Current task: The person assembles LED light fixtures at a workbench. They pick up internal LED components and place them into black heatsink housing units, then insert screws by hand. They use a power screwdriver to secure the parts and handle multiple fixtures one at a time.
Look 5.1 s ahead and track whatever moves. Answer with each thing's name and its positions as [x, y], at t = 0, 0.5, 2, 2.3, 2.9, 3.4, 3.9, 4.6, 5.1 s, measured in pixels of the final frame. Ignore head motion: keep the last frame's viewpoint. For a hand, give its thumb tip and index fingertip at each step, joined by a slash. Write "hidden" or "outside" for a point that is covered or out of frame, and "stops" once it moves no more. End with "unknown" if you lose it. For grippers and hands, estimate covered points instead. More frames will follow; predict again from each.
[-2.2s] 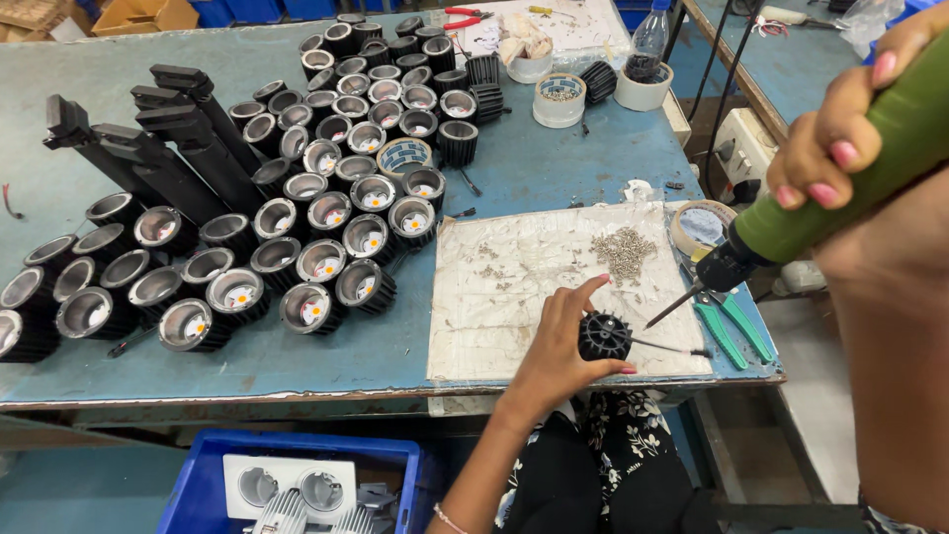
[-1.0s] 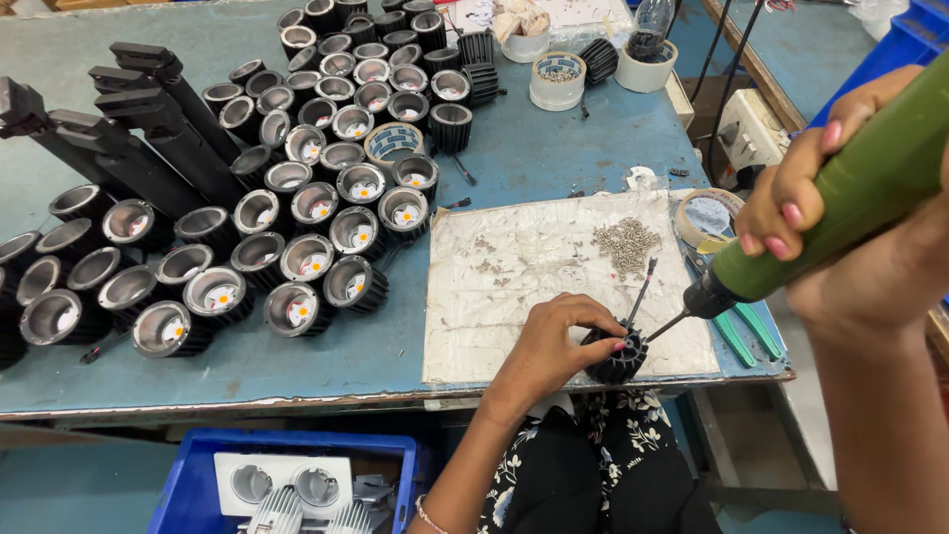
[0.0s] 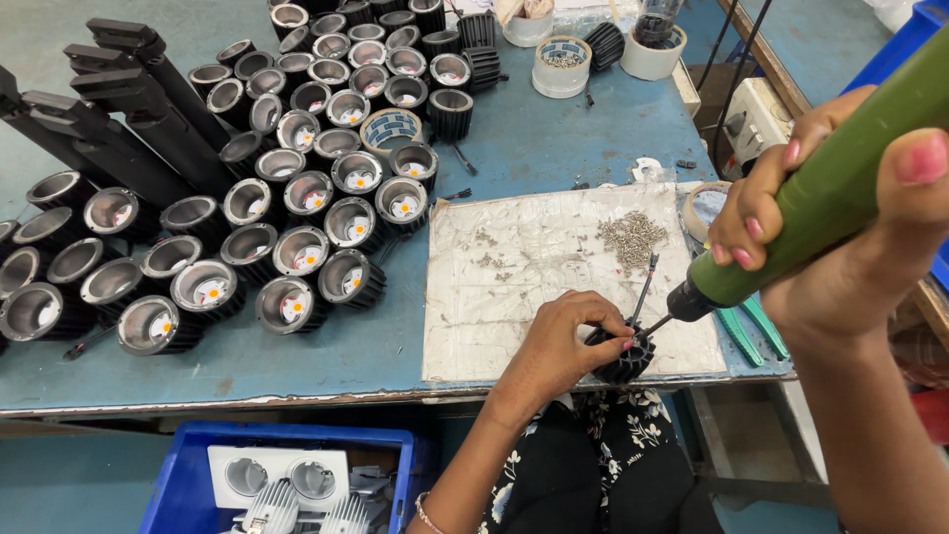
green power screwdriver: [823, 200] [823, 160] [844, 143] [847, 153] [845, 147] [837, 150] [799, 153] [765, 134] [751, 135]
left hand: [631, 344]/[624, 339] [624, 388]/[631, 331] [646, 382]/[630, 335] [647, 380]/[629, 334] [649, 382]/[596, 314] [649, 377]/[598, 310] [652, 382]/[627, 311] stops
right hand: [931, 168]/[801, 177] [849, 154]/[774, 185] [860, 152]/[767, 175] [906, 137]/[783, 177] [894, 128]/[783, 160] [935, 158]/[757, 185] [828, 185]/[712, 211] [773, 144]/[694, 169] [756, 155]/[684, 179]

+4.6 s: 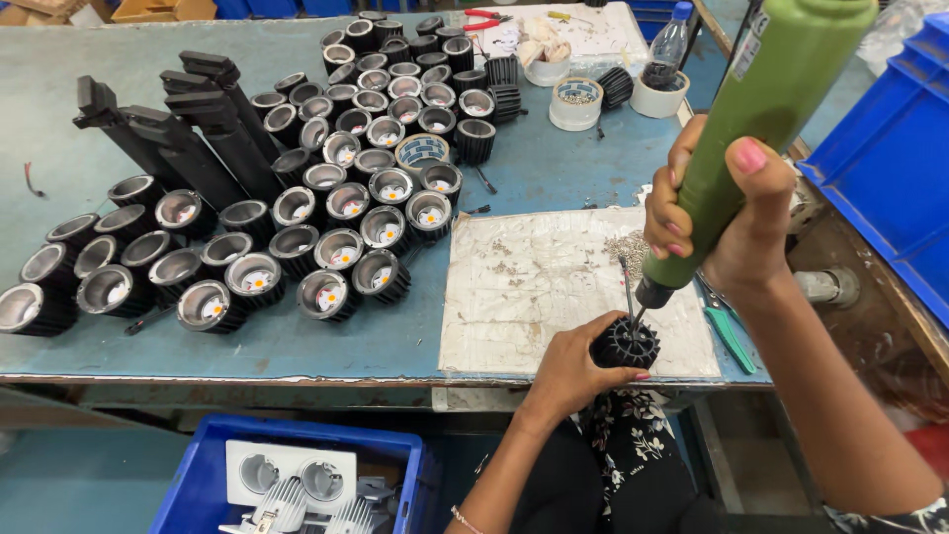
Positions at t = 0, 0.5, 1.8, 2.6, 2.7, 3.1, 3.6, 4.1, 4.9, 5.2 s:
green power screwdriver: [737, 148] [726, 145] [807, 164] [800, 147] [829, 133] [901, 133] [801, 125] [841, 136] [817, 172] [810, 175]
left hand: [646, 379]/[628, 319] [650, 380]/[629, 316] [651, 379]/[625, 314] [651, 378]/[623, 323] [647, 371]/[625, 328] [639, 358]/[631, 333] [635, 377]/[599, 320] [659, 378]/[627, 317] stops
right hand: [740, 154]/[683, 179] [726, 162]/[675, 187] [810, 159]/[767, 183] [828, 131]/[776, 163] [913, 86]/[832, 131] outside/[929, 102] [849, 132]/[786, 137] [904, 138]/[790, 149] [886, 146]/[774, 174] [874, 147]/[773, 176]

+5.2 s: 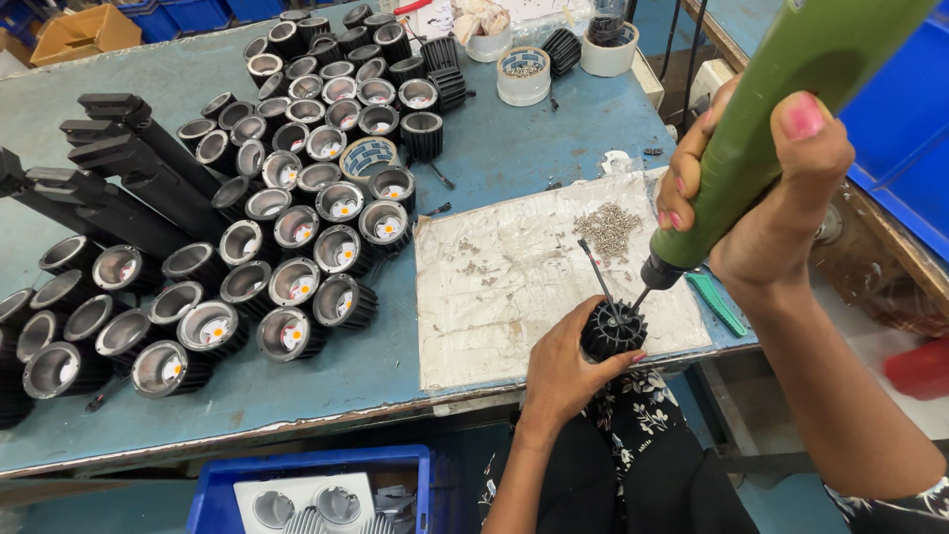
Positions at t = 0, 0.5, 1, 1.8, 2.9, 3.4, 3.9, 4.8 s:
green power screwdriver: [756, 133] [764, 134] [726, 108] outside stops
black finned heatsink housing: [614, 332] [613, 336] [611, 329] [305, 227] [214, 258] stops
black finned heatsink housing: [562, 52] [562, 52] [562, 52] [562, 52] [562, 52] [562, 52] [540, 36] [617, 404]
left hand: [643, 358]/[598, 299] [642, 360]/[594, 301] [642, 358]/[597, 301] [341, 242]/[279, 204] [456, 196]/[448, 182] [489, 289]/[492, 281] unknown
right hand: [802, 112]/[710, 149] [670, 142]/[690, 171] [644, 125]/[672, 144] [599, 304]/[622, 273] [563, 272]/[572, 251] [510, 23]/outside [527, 25]/[558, 44] [641, 446]/[641, 388]

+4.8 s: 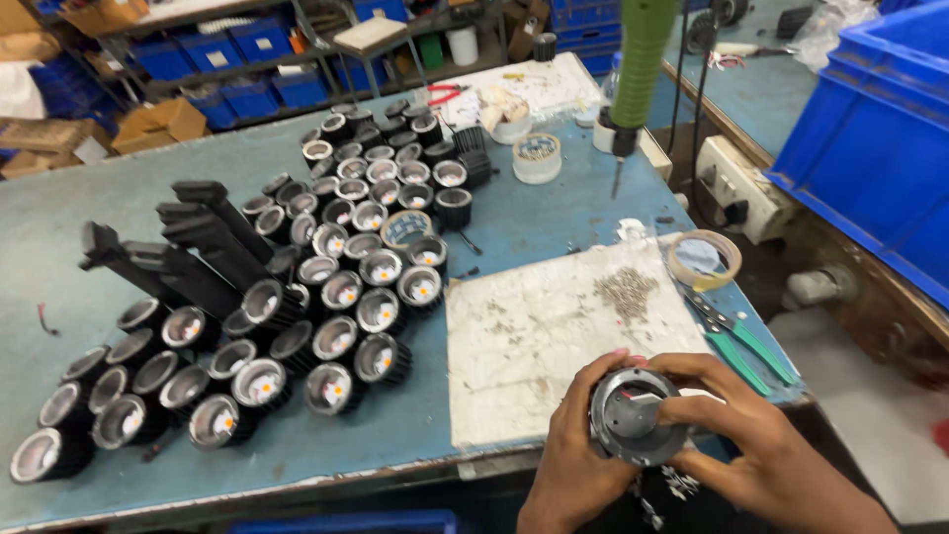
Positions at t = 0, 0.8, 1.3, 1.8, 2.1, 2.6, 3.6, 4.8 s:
black finned heatsink housing: [638, 417] [615, 437] [625, 410] [618, 404] [622, 401] [612, 448] [599, 375] [596, 374]
left hand: [667, 453]/[617, 353] [661, 455]/[619, 416] [644, 467]/[640, 381] [626, 459]/[626, 374] [627, 445]/[612, 365] [611, 506]/[601, 403] [603, 370]/[597, 368] [603, 364]/[601, 373]
right hand: [664, 459]/[659, 401] [667, 477]/[670, 459] [669, 430]/[642, 411] [641, 411]/[638, 399] [634, 398]/[614, 375] [648, 430]/[624, 426] [621, 363]/[610, 349] [691, 300]/[687, 280]

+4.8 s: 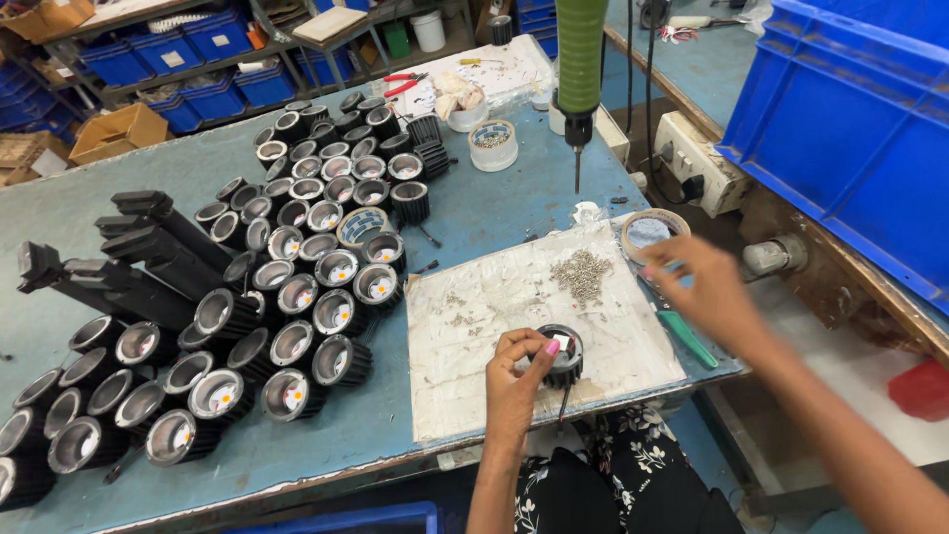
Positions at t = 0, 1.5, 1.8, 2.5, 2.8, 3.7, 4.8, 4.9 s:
small square LED chip with wire: [560, 343] [561, 350] [560, 348] [559, 346] [560, 343] [577, 347] stops
thin paste applicator stick: hidden hidden [669, 244] [672, 240] [676, 218] [597, 335] stops
left hand: [555, 346]/[557, 355] [556, 351]/[558, 363] [556, 349]/[558, 362] [553, 348]/[556, 357] [550, 347]/[556, 354] [571, 362]/[569, 350] stops
right hand: [639, 279]/[636, 260] [682, 245]/[661, 238] [674, 230]/[671, 228] [689, 223]/[686, 228] [695, 210]/[693, 210] [621, 331]/[614, 324] stops

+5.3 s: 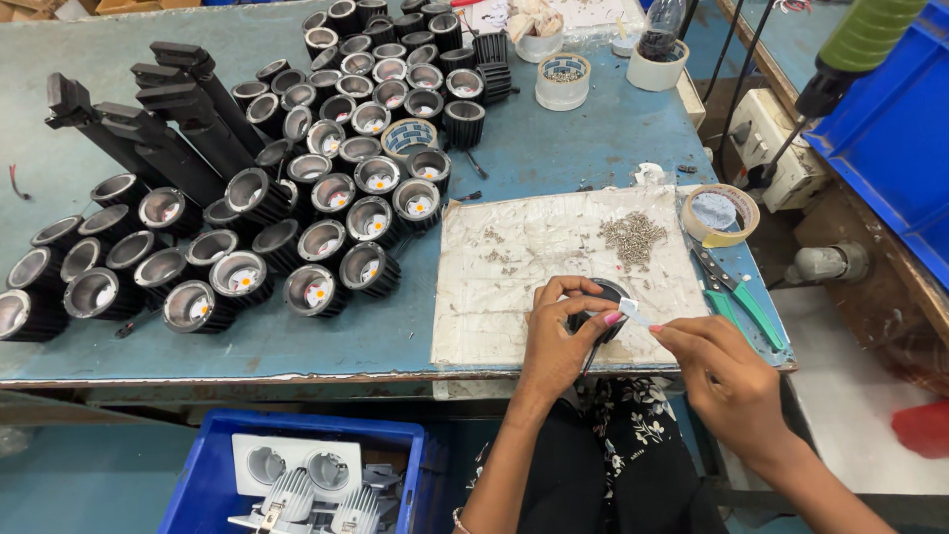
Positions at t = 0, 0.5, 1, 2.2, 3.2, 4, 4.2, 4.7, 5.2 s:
black finned heatsink housing: [598, 310] [597, 311] [595, 311] [597, 307] [596, 319] [608, 359] stops
small square LED chip with wire: [627, 307] [627, 309] [625, 308] [626, 305] [616, 310] [612, 355] stops
thin paste applicator stick: [651, 304] [650, 311] [645, 312] [669, 276] hidden hidden hidden hidden hidden
left hand: [618, 319]/[616, 309] [619, 322]/[616, 310] [616, 320]/[613, 310] [614, 316]/[614, 305] [630, 345]/[601, 307] [625, 392]/[596, 348] [624, 389]/[592, 347] [623, 388]/[598, 352] [621, 387]/[601, 354]
right hand: [672, 343]/[660, 327] [678, 322]/[670, 309] [683, 324]/[675, 313] [708, 286]/[697, 278] [639, 323]/[629, 318] [630, 360]/[631, 352] [628, 372]/[622, 347] [628, 370]/[621, 348] [623, 353]/[616, 344]

